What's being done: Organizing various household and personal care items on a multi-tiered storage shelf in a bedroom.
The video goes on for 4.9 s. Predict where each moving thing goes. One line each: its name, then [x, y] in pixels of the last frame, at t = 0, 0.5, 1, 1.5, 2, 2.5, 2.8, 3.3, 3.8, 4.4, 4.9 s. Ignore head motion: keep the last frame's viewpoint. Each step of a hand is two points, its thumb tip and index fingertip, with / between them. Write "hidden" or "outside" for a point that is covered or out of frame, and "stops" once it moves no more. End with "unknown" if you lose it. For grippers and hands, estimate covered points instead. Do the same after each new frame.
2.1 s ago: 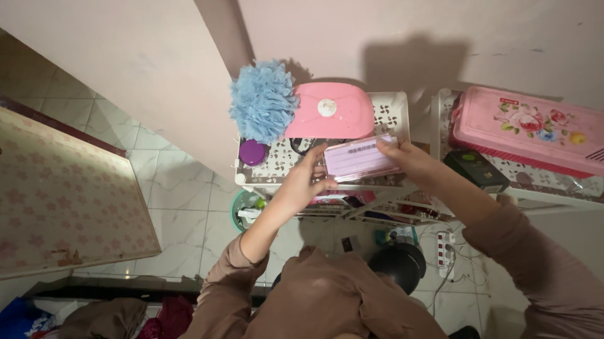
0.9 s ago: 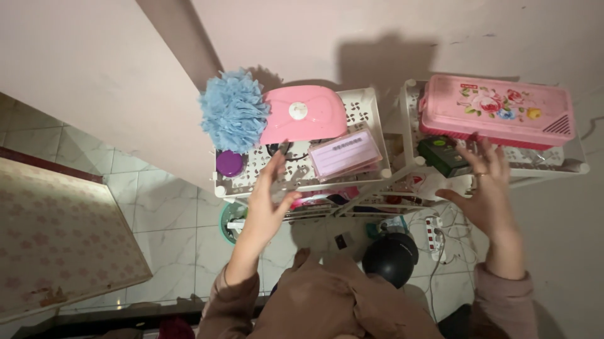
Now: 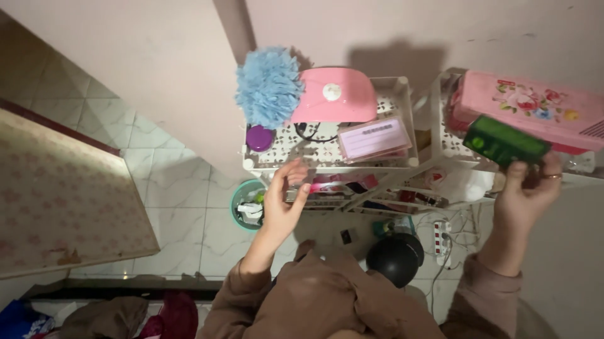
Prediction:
dark green carton: [506, 143] [392, 125] [307, 156] [283, 167] [324, 186] [296, 148] [279, 155] [278, 156] [261, 160] stops
pink floral lidded box: [533, 106] [533, 106] [533, 106] [533, 106] [533, 106] [533, 106] [533, 106] [533, 106] [533, 106] [533, 106] [555, 120]
left hand: [307, 184]/[298, 161] [310, 191]/[307, 166] [299, 187]/[281, 148] [280, 185]/[262, 157] [303, 212]/[289, 181] [212, 194]/[187, 182] [195, 200]/[170, 191] [192, 199]/[167, 190] [195, 186]/[171, 175] [248, 195]/[224, 198] [393, 214]/[381, 212]
right hand: [515, 162]/[537, 153] [409, 140]/[415, 123] [326, 175]/[327, 173] [306, 194]/[316, 172] [335, 198]/[341, 173] [303, 156]/[311, 136] [286, 160]/[288, 140] [284, 162]/[288, 140] [283, 185]/[298, 145] [543, 191]/[589, 193] [564, 160]/outside

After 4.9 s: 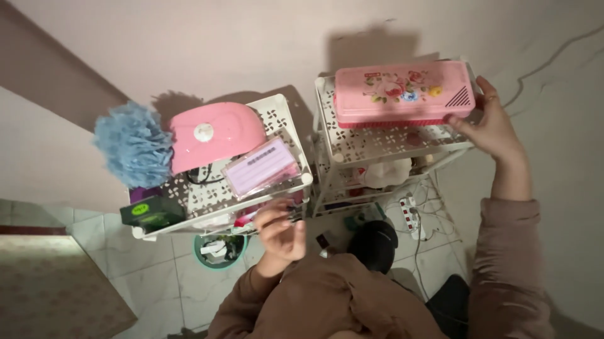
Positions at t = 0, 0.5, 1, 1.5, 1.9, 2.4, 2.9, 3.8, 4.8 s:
pink floral lidded box: [404, 92] [396, 90] [396, 86] [407, 80] [415, 99] [380, 158] [334, 199] [205, 278] [263, 258]
left hand: [299, 221]/[282, 223] [344, 199]/[336, 191] [321, 196]/[310, 185] [346, 128]/[327, 92] [333, 99]/[333, 84] [300, 161]/[303, 142] [250, 216]/[253, 192] outside/[127, 323] [173, 280]/[185, 243]
right hand: [447, 121]/[483, 77] [456, 73]/[444, 82] [452, 67]/[443, 77] [475, 58]/[462, 65] [493, 73]/[478, 77] [456, 134]/[433, 140] [403, 171]/[382, 179] [242, 233]/[234, 213] [330, 242]/[329, 214]

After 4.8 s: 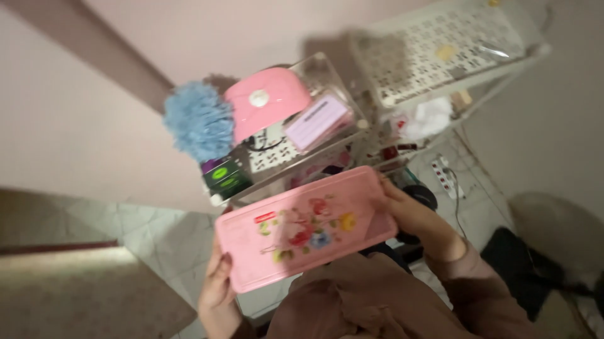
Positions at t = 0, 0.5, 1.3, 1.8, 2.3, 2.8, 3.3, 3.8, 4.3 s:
pink floral lidded box: [306, 228] [394, 235] [412, 238] [451, 202] [525, 174] [500, 85] [492, 64] [424, 79] [376, 92]
left hand: [228, 257]/[230, 224] [337, 221]/[343, 186] [368, 194]/[381, 188] [379, 188]/[393, 183] [378, 185]/[389, 179] [401, 165]/[412, 154] [400, 158]/[412, 147] [400, 153]/[409, 138] [381, 158]/[377, 139]
right hand: [372, 200]/[365, 174] [457, 248]/[447, 230] [449, 260]/[436, 252] [492, 232]/[477, 216] [593, 209]/[566, 189] [560, 126]/[537, 104] [546, 101]/[527, 82] [478, 117]/[460, 108] [419, 116]/[410, 123]

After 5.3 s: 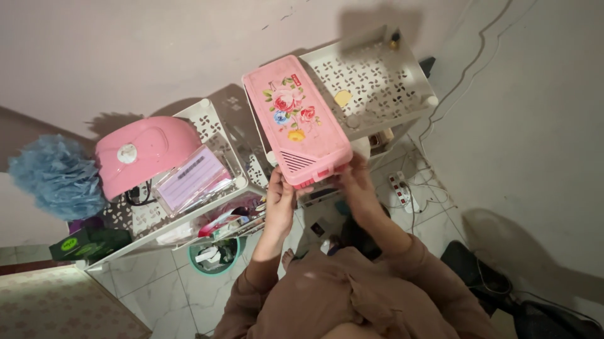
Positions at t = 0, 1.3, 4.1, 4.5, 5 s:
pink floral lidded box: [296, 119] [345, 74] stops
beige rectangular block: hidden hidden [431, 74] [255, 129] [219, 157]
left hand: [286, 180]/[292, 166] [298, 177]/[299, 168] [237, 216]/[217, 204] [197, 186]/[163, 154] [229, 175]/[210, 146]
right hand: [344, 167]/[344, 151] [393, 97]/[388, 86] [474, 94]/[481, 80] [285, 128]/[293, 109] [251, 154]/[234, 141]

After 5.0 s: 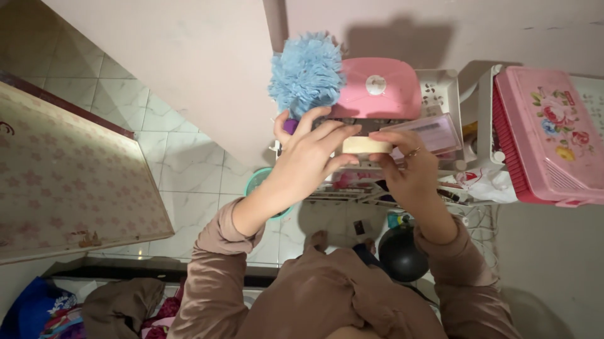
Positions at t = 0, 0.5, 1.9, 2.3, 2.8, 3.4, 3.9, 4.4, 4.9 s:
beige rectangular block: [366, 145] [361, 142] [350, 148] [352, 131] stops
left hand: [356, 164]/[355, 127] [351, 152]/[351, 133] [341, 155]/[339, 129] [350, 198]/[356, 181] [355, 182]/[351, 183] [392, 180]/[388, 179] [389, 182]/[390, 182] [396, 180]/[397, 180] [392, 180]/[395, 180]
right hand: [379, 151]/[376, 133] [366, 150]/[367, 131] [355, 162]/[359, 128] [409, 231]/[414, 206] outside outside outside outside outside

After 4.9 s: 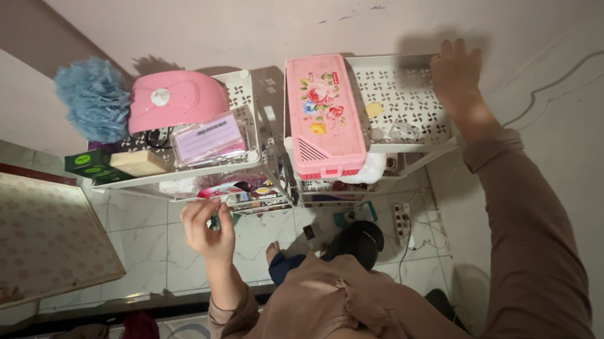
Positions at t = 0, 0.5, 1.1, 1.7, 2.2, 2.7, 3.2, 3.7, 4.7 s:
small yellow bottle with black cap: hidden [429, 78] [430, 78] [426, 72] [388, 148] [380, 199] [394, 181] [443, 66] [433, 65]
left hand: [222, 202]/[216, 203] [220, 203]/[213, 203] [222, 203]/[215, 202] [249, 194]/[241, 194] [358, 191]/[349, 170] [380, 207]/[375, 189] [385, 201]/[376, 174] [306, 206]/[285, 193] [229, 204]/[203, 192]
right hand: [441, 67]/[442, 66] [440, 75]/[440, 74] [430, 73]/[440, 73] [423, 69]/[425, 61] [407, 142]/[402, 133] [393, 200]/[396, 189] [411, 173]/[412, 162] [445, 63]/[448, 58] [438, 58]/[437, 60]

